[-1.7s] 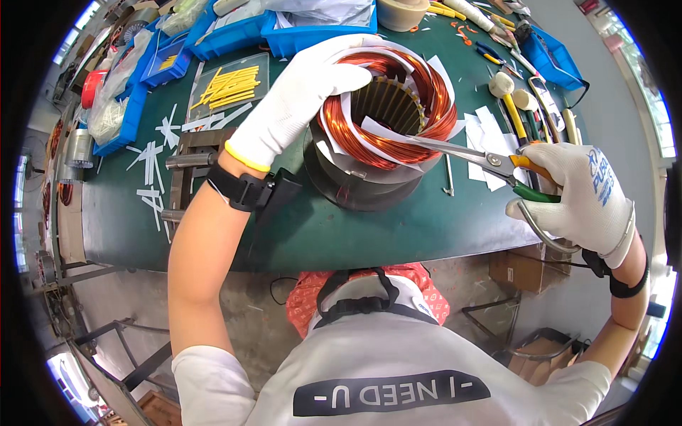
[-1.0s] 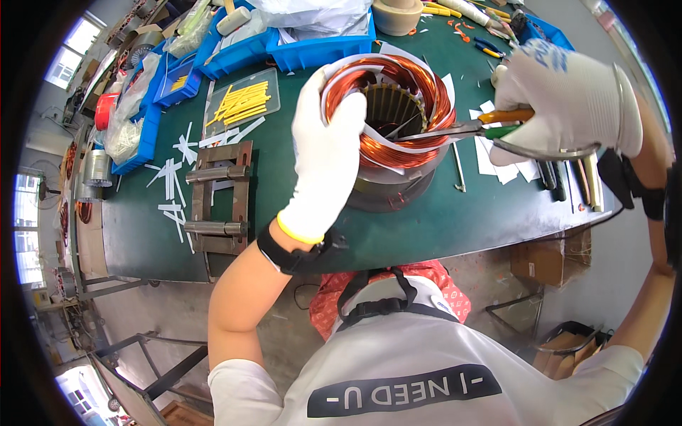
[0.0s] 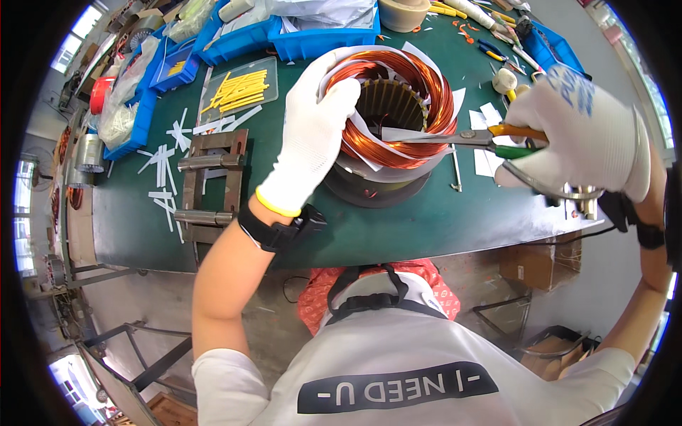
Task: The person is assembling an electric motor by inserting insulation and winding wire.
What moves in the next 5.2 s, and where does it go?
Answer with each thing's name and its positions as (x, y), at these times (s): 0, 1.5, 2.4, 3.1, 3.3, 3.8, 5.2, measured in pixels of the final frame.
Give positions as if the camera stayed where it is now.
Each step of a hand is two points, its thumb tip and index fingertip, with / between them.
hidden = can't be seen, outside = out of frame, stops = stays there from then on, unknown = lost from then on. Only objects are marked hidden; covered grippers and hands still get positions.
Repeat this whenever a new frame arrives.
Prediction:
scissors with yellow and green handles: (482, 137) (481, 132) (500, 143) (491, 132) (487, 130) (524, 92) (508, 76)
left hand: (357, 85)/(363, 58) (351, 95)/(351, 57) (366, 85)/(375, 50) (357, 89)/(350, 52) (355, 90)/(347, 53) (350, 103)/(305, 81) (375, 91)/(378, 56)
right hand: (497, 163)/(516, 106) (501, 166)/(515, 107) (527, 185)/(538, 133) (513, 168)/(531, 122) (507, 165)/(537, 125) (523, 121)/(538, 105) (486, 94)/(504, 77)

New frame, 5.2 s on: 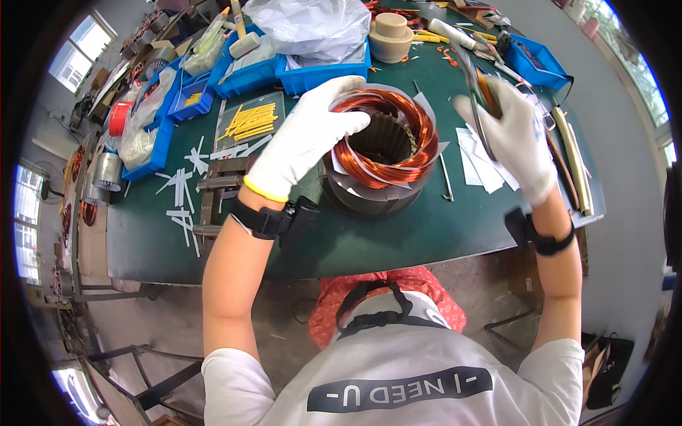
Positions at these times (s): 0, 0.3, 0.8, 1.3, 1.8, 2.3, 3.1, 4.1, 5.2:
motor stator with copper windings: (380, 147) (383, 146) (386, 145) (385, 145) (371, 144) (374, 142) (368, 137) (368, 135) (373, 123)
scissors with yellow and green handles: (476, 87) (469, 142) (463, 134) (455, 118) (440, 93) (441, 120) (432, 89) (438, 115) (453, 95)
left hand: (365, 115)/(367, 86) (353, 116)/(357, 90) (356, 117)/(360, 94) (353, 118)/(362, 93) (373, 96)/(369, 55) (344, 122)/(331, 86) (351, 110)/(347, 65) (329, 115)/(331, 84) (361, 96)/(349, 73)
right hand: (457, 106)/(475, 89) (467, 176)/(494, 157) (459, 165)/(495, 159) (462, 142)/(490, 137) (452, 95)/(484, 119) (447, 146)/(468, 123) (437, 100)/(476, 111) (444, 151)/(469, 132) (450, 122)/(478, 108)

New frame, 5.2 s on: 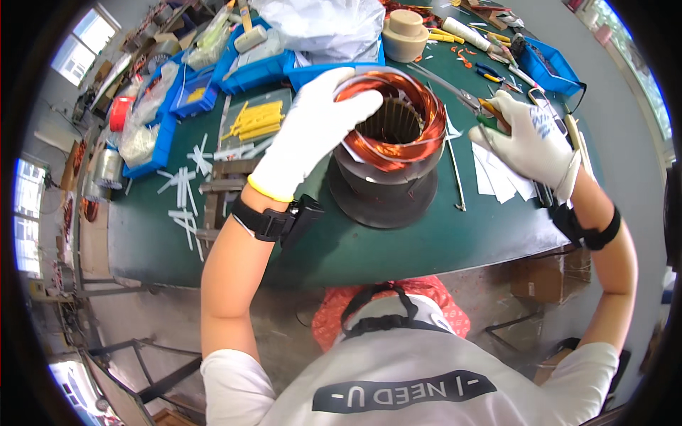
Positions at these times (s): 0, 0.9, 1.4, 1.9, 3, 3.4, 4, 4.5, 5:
motor stator with copper windings: (389, 130) (395, 134) (399, 138) (403, 139) (408, 154) (407, 155) (391, 157) stops
scissors with yellow and green handles: (472, 103) (459, 73) (492, 113) (476, 119) (487, 150) (482, 135) (471, 120) (498, 149) (499, 151)
left hand: (378, 101)/(364, 74) (389, 103)/(401, 68) (389, 105)/(370, 77) (377, 114)/(386, 79) (381, 124)/(387, 88) (380, 124)/(394, 88) (392, 117)/(404, 76) (438, 195)/(413, 181) (414, 192)/(397, 166)
right hand: (468, 132)/(496, 118) (469, 82)/(518, 104) (484, 135)/(509, 130) (477, 145)/(511, 142) (487, 187)/(516, 179) (480, 166)/(515, 169) (491, 125)/(510, 161) (501, 159)/(512, 153) (451, 90)/(459, 83)

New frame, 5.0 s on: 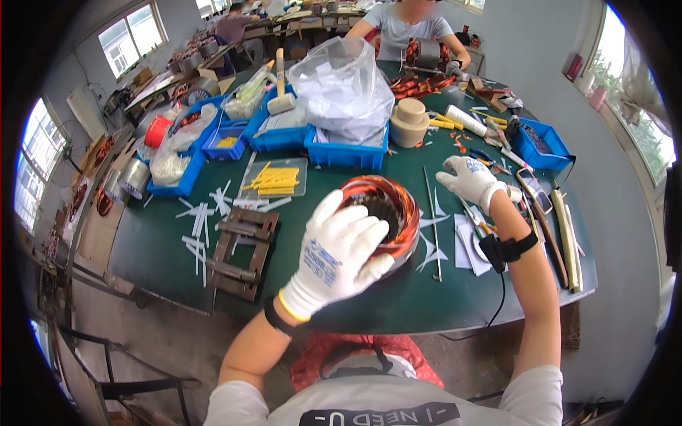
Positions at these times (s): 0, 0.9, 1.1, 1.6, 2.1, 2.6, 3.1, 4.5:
spool of white binding cord: (466, 120) (467, 121) (490, 76) (494, 1) (479, 125) (449, 136) (450, 136) (447, 237)
length of white binding cord: hidden hidden hidden (495, 98) (271, 85) (227, 172) (251, 143) (373, 248)
left hand: (390, 257)/(378, 235) (385, 275)/(374, 250) (386, 265)/(371, 254) (497, 191)/(511, 153) (83, 153)/(90, 131) unknown
right hand: (439, 175)/(449, 168) (479, 136)/(484, 124) (491, 96)/(501, 89) (532, 72)/(529, 12) (491, 125)/(494, 106) (453, 132)/(450, 111) (445, 92)/(464, 95) (355, 57)/(357, 48)

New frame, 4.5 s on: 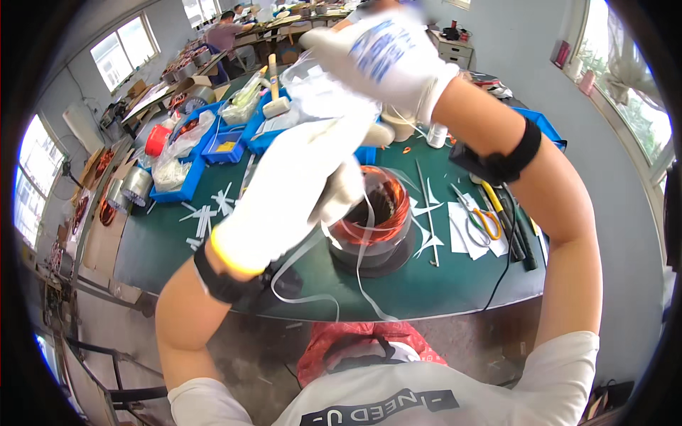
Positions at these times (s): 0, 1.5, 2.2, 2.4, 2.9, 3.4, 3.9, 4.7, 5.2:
scissors with yellow and green handles: (475, 216) (475, 216) (480, 208) (490, 204) (460, 190) (465, 180) (487, 216) (489, 228) (489, 228)
spool of white binding cord: (438, 133) (438, 133) (438, 133) (438, 133) (438, 133) (438, 133) (438, 133) (458, 115) (429, 111)
length of white binding cord: (365, 229) (313, 299) (401, 233) (401, 228) (413, 257) (409, 257) (404, 225) (301, 270) (286, 276)
left hand: (361, 121)/(383, 139) (473, 189)/(451, 177) (413, 143)/(408, 151) (416, 145)/(412, 152) (431, 146)/(426, 155) (434, 144)/(433, 149) (415, 124)/(411, 130) (254, 256)/(257, 250) (229, 250)/(231, 252)
right hand: (339, 59)/(341, 50) (458, 162)/(462, 162) (490, 222)/(495, 215) (481, 222)/(472, 228) (485, 189)/(430, 234) (489, 182)/(444, 224) (471, 225)/(486, 207) (462, 104)/(467, 96) (432, 99)/(439, 83)

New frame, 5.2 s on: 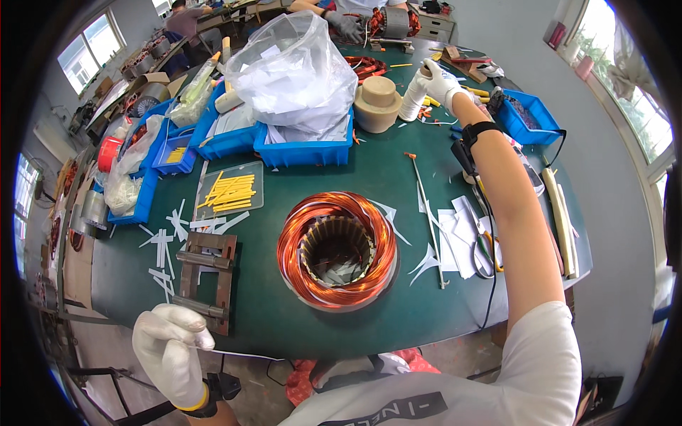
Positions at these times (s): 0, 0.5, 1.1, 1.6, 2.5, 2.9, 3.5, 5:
length of white binding cord: (247, 355) (284, 404) (406, 399) (431, 352) (409, 327) (415, 350) (368, 370) (373, 367)
green rubber table mat: (352, 325) (352, 325) (352, 325) (352, 325) (323, 252) (322, 303) stops
thin metal lacing needle: hidden hidden hidden hidden hidden hidden (417, 341) (376, 363)
left hand: (176, 336)/(179, 334) (285, 382)/(266, 351) (73, 281)/(78, 276) (441, 330)/(442, 309) (454, 282)/(433, 271) (445, 328)/(433, 318) (354, 343)/(378, 341) (374, 376)/(386, 368)
right hand: (418, 79)/(425, 60) (400, 338)/(361, 182) (603, 342)/(608, 329) (519, 374)/(523, 347) (487, 276)/(499, 263) (472, 326)/(472, 322) (419, 346)/(423, 333) (382, 368)/(377, 356)

